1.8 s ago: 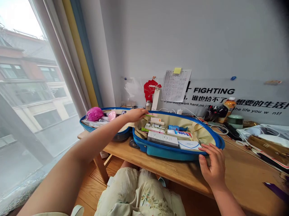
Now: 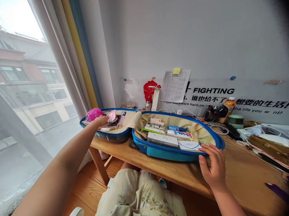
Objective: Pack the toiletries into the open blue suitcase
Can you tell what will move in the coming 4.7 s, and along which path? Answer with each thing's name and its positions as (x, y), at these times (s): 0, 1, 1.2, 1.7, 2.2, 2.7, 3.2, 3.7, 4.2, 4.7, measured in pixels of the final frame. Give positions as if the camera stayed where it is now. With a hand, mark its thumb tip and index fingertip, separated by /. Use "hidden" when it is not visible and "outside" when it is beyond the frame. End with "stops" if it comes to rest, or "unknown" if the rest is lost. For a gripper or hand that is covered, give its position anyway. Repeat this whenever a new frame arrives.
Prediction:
small white toiletry bottle: hidden hidden hidden hidden (104, 124) (133, 107) (154, 125) stops

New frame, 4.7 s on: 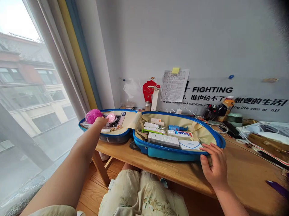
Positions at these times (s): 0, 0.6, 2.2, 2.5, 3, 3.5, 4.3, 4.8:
pink round sponge in clear wrapper: (111, 118) (111, 118) (113, 117) (114, 116) (187, 124) (194, 146) stops
left hand: (109, 124)/(108, 121) (149, 118)/(153, 115) (125, 121)/(123, 118) (122, 113)/(118, 113) (177, 127)/(177, 126) (179, 147)/(178, 148) (124, 122)/(123, 120) (115, 130)/(114, 128)

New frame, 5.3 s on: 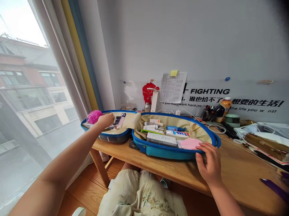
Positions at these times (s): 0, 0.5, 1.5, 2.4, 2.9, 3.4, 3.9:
clear box of cotton swabs: (127, 130) (152, 131) (152, 139) stops
small cream cosmetic tube: hidden hidden hidden (114, 128) (118, 127) (160, 124) (160, 128)

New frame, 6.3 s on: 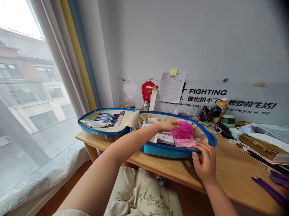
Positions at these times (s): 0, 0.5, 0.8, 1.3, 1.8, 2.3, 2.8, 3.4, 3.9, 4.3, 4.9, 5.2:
white flat plastic packet: (93, 124) (93, 124) (100, 117) (107, 109) (161, 121) (162, 127) (164, 129) stops
multipack of dark toothbrushes: (109, 119) (109, 119) (109, 119) (109, 119) (109, 119) (109, 119) (109, 119) (109, 118) (110, 117) (117, 105) (154, 129) (154, 128)
left hand: (180, 127)/(183, 125) (117, 116)/(115, 114) unknown

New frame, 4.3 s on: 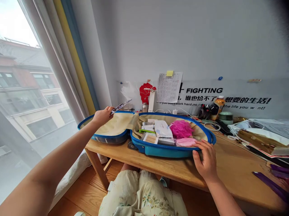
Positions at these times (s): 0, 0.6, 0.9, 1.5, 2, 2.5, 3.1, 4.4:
open blue suitcase: (146, 133) (146, 133) (146, 133) (146, 133) (141, 134) (158, 137) (178, 141) (181, 140)
multipack of dark toothbrushes: (116, 109) (154, 130) (154, 129) (153, 130) (153, 130) (153, 130) (193, 137) (170, 111)
left hand: (112, 114)/(113, 109) (140, 126)/(149, 126) (139, 127)/(149, 128) (123, 128)/(126, 128) (115, 137)/(118, 137) (136, 141)/(138, 142) (152, 147)/(156, 145) (116, 135)/(121, 131)
right hand: (194, 150)/(192, 145) (194, 150)/(192, 145) (194, 150)/(192, 145) (194, 150)/(192, 145) (192, 151)/(193, 147) (233, 161)/(230, 156) (198, 137)/(206, 132) (182, 113)/(181, 104)

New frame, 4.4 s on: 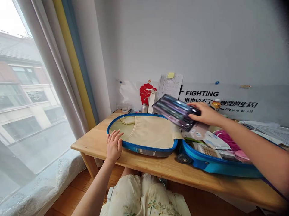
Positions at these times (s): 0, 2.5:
multipack of dark toothbrushes: (178, 113) (137, 126)
right hand: (188, 115)/(186, 106) (199, 127)/(203, 124)

